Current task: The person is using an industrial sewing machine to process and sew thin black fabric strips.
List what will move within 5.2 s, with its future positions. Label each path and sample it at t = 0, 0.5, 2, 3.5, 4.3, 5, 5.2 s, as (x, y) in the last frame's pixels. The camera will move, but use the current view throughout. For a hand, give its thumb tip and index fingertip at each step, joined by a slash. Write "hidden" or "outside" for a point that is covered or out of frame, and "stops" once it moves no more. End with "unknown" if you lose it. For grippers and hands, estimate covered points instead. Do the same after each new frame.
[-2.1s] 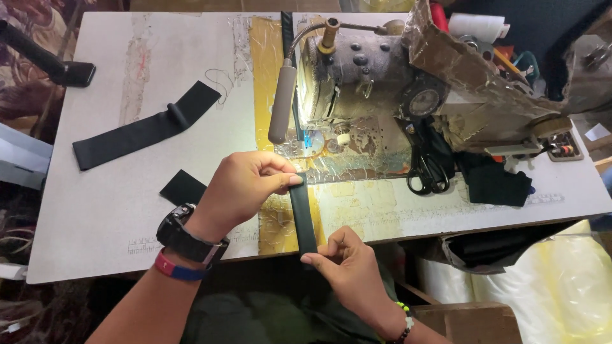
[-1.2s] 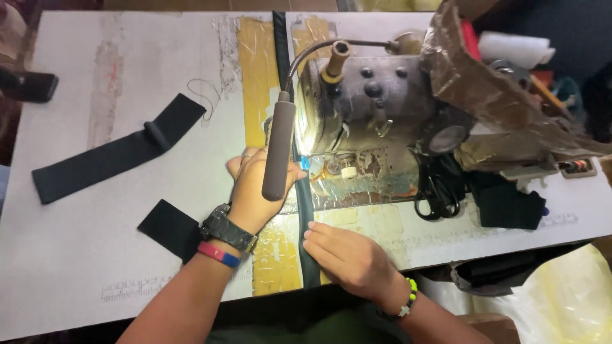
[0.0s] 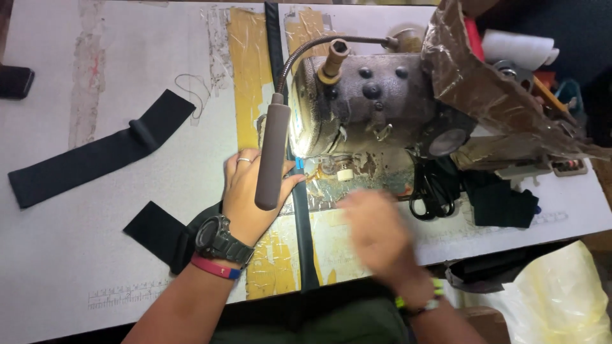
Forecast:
black fabric strip: (306, 248) (306, 250) (305, 274) (300, 239) (299, 230) (302, 242) (302, 243)
left hand: (304, 178)/(293, 168) (306, 180)/(292, 159) (313, 343)/outside (301, 215)/(298, 182) outside (309, 316)/(316, 324) (311, 320)/(311, 329)
right hand: (362, 219)/(349, 209) (466, 215)/(470, 204) (328, 316)/(322, 298) (313, 235)/(296, 235) (315, 310)/(315, 311) outside (327, 334)/(330, 335)

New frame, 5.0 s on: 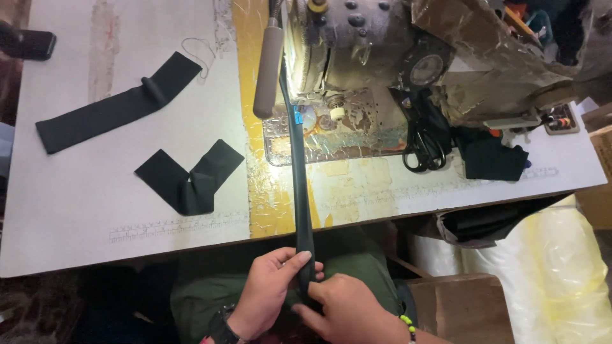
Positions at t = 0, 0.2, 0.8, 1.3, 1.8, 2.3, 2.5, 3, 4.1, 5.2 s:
black fabric strip: (301, 191) (302, 190) (300, 179) (298, 166) (297, 168) (298, 172) (298, 168) (299, 146) (295, 164) (304, 170)
left hand: (307, 253)/(314, 261) (309, 256)/(309, 265) (307, 191)/(298, 175) (302, 175)/(291, 157) (296, 189)/(296, 155) (300, 188)/(295, 158) (300, 188)/(292, 163) (292, 171)/(293, 159) (299, 233)/(307, 237) (311, 256)/(314, 260)
right hand: (297, 308)/(322, 306) (322, 261)/(325, 263) (314, 244)/(299, 232) (308, 236)/(301, 229) (313, 237)/(300, 228) (310, 239)/(296, 230) (303, 232)/(295, 227) (305, 179)/(294, 181) (297, 217)/(313, 221) (327, 270)/(320, 259)

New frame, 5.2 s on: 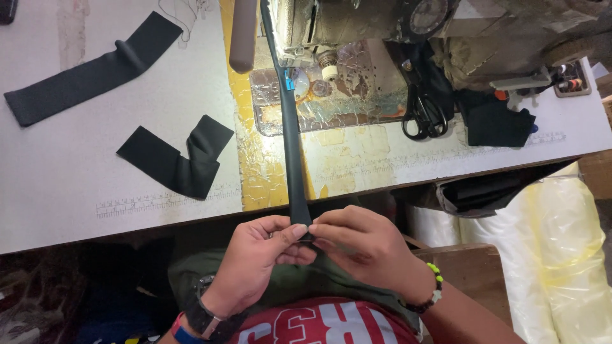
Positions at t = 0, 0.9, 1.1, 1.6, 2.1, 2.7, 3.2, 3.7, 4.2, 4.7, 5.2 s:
black fabric strip: (293, 139) (278, 143) (280, 141) (281, 144) (285, 143) (267, 129) (270, 129) (270, 109) (258, 74) (272, 52) (271, 56)
left hand: (303, 228)/(306, 232) (298, 235)/(301, 244) (298, 234)/(303, 244) (296, 237)/(297, 247) (292, 235)/(293, 247) (293, 235)/(295, 245) (283, 167)/(268, 165) (293, 154)/(281, 124) (295, 155)/(282, 120) (287, 144)/(282, 118) (278, 145)/(284, 126)
right hand: (319, 241)/(311, 230) (321, 242)/(307, 235) (318, 253)/(299, 242) (317, 263)/(311, 253) outside/(335, 332) (311, 249)/(297, 238) (298, 243)/(293, 243) (299, 251)/(290, 246) (294, 225)/(292, 225) (287, 167)/(289, 169) (287, 133)/(283, 129)

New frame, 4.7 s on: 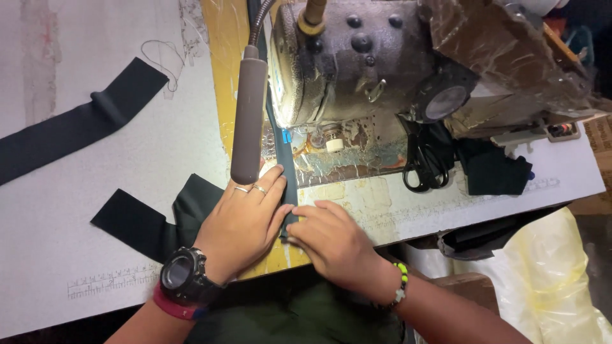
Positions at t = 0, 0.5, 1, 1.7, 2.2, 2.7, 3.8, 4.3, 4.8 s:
black fabric strip: (283, 148) (278, 137) (273, 122) (253, 12) stops
black fabric strip: (164, 234) (164, 234) (164, 234) (164, 234) (237, 271) (298, 290) (288, 322) (287, 272) (282, 258)
left hand: (289, 206)/(283, 176) (277, 202)/(284, 181) (277, 186)/(282, 170) (275, 163)/(277, 157) (254, 261)/(252, 259) (311, 324)/(293, 295) (288, 305)/(288, 275) (283, 251)/(285, 219) (274, 223)/(271, 222)
right hand: (291, 237)/(292, 238) (289, 195)/(284, 188) (286, 183)/(291, 169) (472, 166)/(509, 139) (321, 257)/(313, 228) (307, 307)/(308, 309) outside (273, 300)/(277, 305) (279, 294)/(285, 299)

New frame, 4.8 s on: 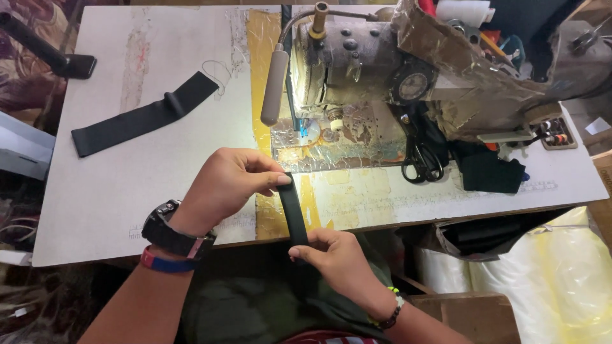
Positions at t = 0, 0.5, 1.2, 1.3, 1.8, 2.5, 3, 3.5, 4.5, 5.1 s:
black fabric strip: (295, 220) (298, 209) (302, 176) (299, 172) (300, 171) (303, 194) (307, 207) (306, 220) (305, 221) (305, 209)
left hand: (289, 178)/(287, 179) (292, 162)/(286, 175) (304, 142)/(300, 143) (305, 142)/(297, 144) (307, 146)/(300, 142) (307, 143)/(301, 133) (308, 141)/(298, 124) (307, 276)/(312, 268) (310, 278)/(314, 288) (319, 286)/(294, 299)
right hand: (290, 251)/(295, 256) (301, 250)/(303, 239) (313, 202)/(302, 195) (309, 198)/(301, 194) (314, 197)/(303, 192) (472, 164)/(487, 139) (297, 262)/(327, 271) (301, 324)/(308, 329) (329, 243)/(327, 239) (316, 264)/(305, 248)

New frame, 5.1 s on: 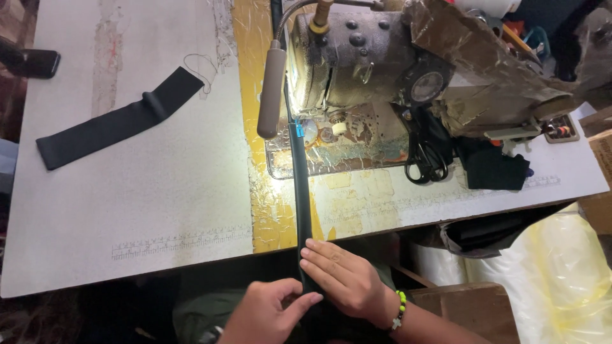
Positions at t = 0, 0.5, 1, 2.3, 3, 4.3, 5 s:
black fabric strip: (303, 225) (302, 222) (298, 216) (298, 187) (301, 210) (299, 197) (298, 200)
left hand: (319, 299)/(293, 314) (304, 194)/(296, 165) (303, 192)/(294, 167) (285, 212)/(287, 187) (297, 275)/(304, 266) (312, 200)/(307, 171) (299, 188)/(294, 175)
right hand: (316, 281)/(303, 262) (313, 276)/(302, 267) (308, 268)/(299, 264) (306, 177)/(296, 169) (302, 316)/(320, 322) (310, 263)/(297, 257) (310, 262)/(296, 254)

